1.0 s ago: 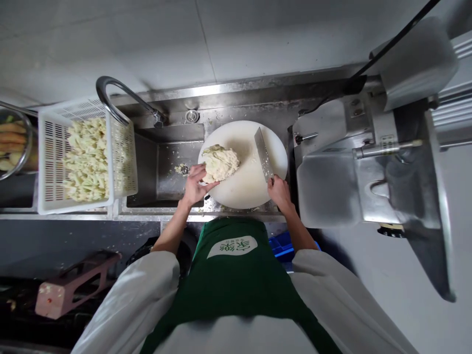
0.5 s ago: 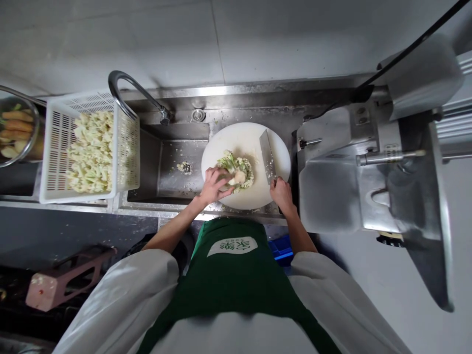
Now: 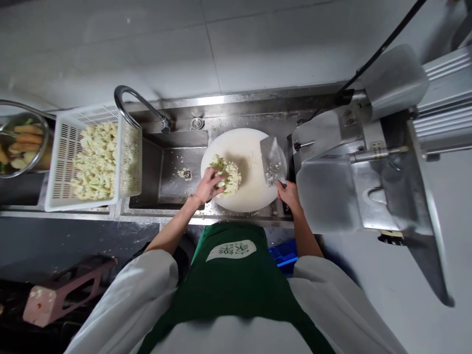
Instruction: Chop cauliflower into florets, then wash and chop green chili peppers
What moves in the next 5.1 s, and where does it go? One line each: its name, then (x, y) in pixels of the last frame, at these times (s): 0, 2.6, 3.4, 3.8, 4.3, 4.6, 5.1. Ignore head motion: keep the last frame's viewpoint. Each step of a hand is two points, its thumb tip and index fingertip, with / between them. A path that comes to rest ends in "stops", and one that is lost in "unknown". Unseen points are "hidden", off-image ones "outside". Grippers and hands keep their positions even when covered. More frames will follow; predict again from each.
cauliflower head: (226, 176) (161, 157) (159, 162) (162, 163) (164, 163) (160, 162) (159, 162)
steel cleaver with black handle: (273, 163) (130, 139) stops
left hand: (226, 187)/(229, 179) (163, 166)/(166, 164) (162, 169)/(165, 166) (162, 170)/(165, 167) (165, 170)/(168, 167) (162, 171)/(165, 169) (148, 158)/(149, 157)

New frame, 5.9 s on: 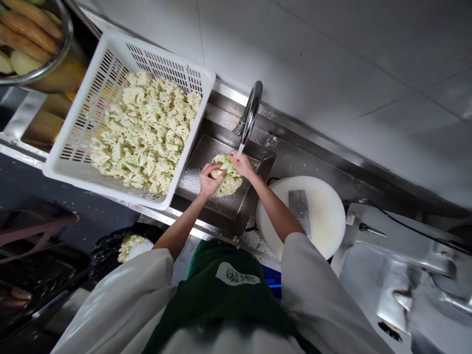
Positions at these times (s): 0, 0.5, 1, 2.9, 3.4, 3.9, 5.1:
cauliflower head: (226, 174) (225, 175) (226, 171) (234, 165) (227, 167) (241, 173) (241, 174)
left hand: (226, 172)/(223, 168) (220, 167)/(215, 167) (218, 161)/(215, 162) (232, 162)/(229, 161) (217, 160)/(219, 163) (233, 165)/(235, 160) (225, 157)/(226, 161)
right hand: (228, 155)/(228, 159) (234, 155)/(233, 160) (232, 162)/(231, 155) (235, 162)/(246, 152) (228, 166)/(233, 154) (255, 165)/(250, 160) (259, 161)/(252, 162)

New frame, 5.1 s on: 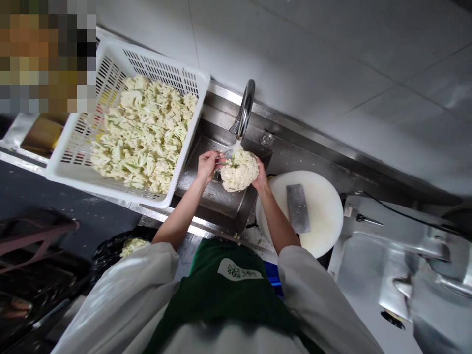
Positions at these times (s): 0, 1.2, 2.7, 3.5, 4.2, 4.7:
cauliflower head: (239, 170) (244, 168) (237, 174) (291, 212) (283, 225) (179, 264)
steel cleaver with black handle: (298, 211) (298, 211) (298, 211) (312, 218) (315, 220) (316, 217)
left hand: (222, 154)/(223, 157) (240, 159)/(243, 157) (235, 171)/(230, 161) (294, 216)/(280, 205) (282, 233)/(271, 220) (172, 276)/(173, 262)
right hand: (255, 157)/(249, 158) (257, 163)/(246, 159) (254, 158)/(247, 158) (310, 249)/(317, 235) (317, 252)/(321, 243) (306, 237)/(304, 227)

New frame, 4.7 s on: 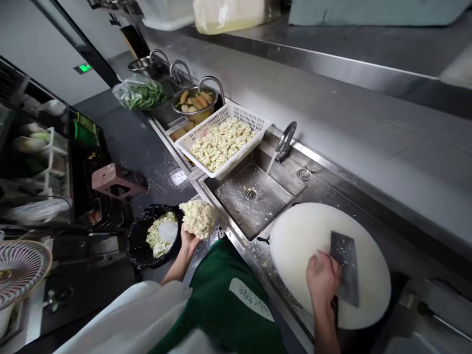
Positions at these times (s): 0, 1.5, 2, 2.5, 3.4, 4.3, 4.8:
cauliflower head: (198, 217) hidden hidden (240, 202) (301, 253) (313, 244) (308, 244)

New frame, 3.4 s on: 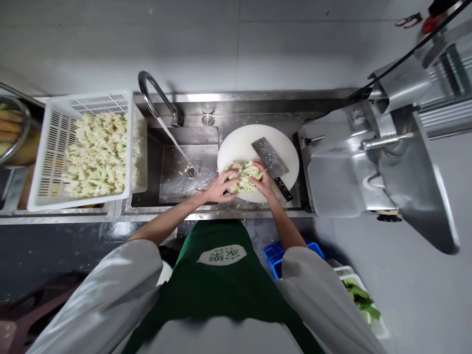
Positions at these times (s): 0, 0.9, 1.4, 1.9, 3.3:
cauliflower head: (244, 177) (245, 164) (244, 167) (244, 165) (108, 278)
steel cleaver with black handle: (271, 162) (271, 159) (273, 159) (273, 160) (249, 169)
left hand: (236, 192)/(243, 178) (241, 166)/(238, 153) (238, 174)/(232, 162) (241, 172)/(227, 155) (107, 284)/(113, 273)
right hand: (248, 176)/(251, 162) (278, 184)/(281, 172) (274, 178)/(277, 175) (275, 181)/(276, 177) (188, 151)/(194, 153)

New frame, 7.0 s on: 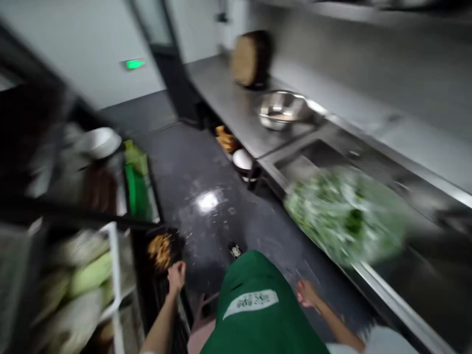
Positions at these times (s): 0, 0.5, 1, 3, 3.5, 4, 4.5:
right hand: (310, 261)/(307, 274) outside outside unknown

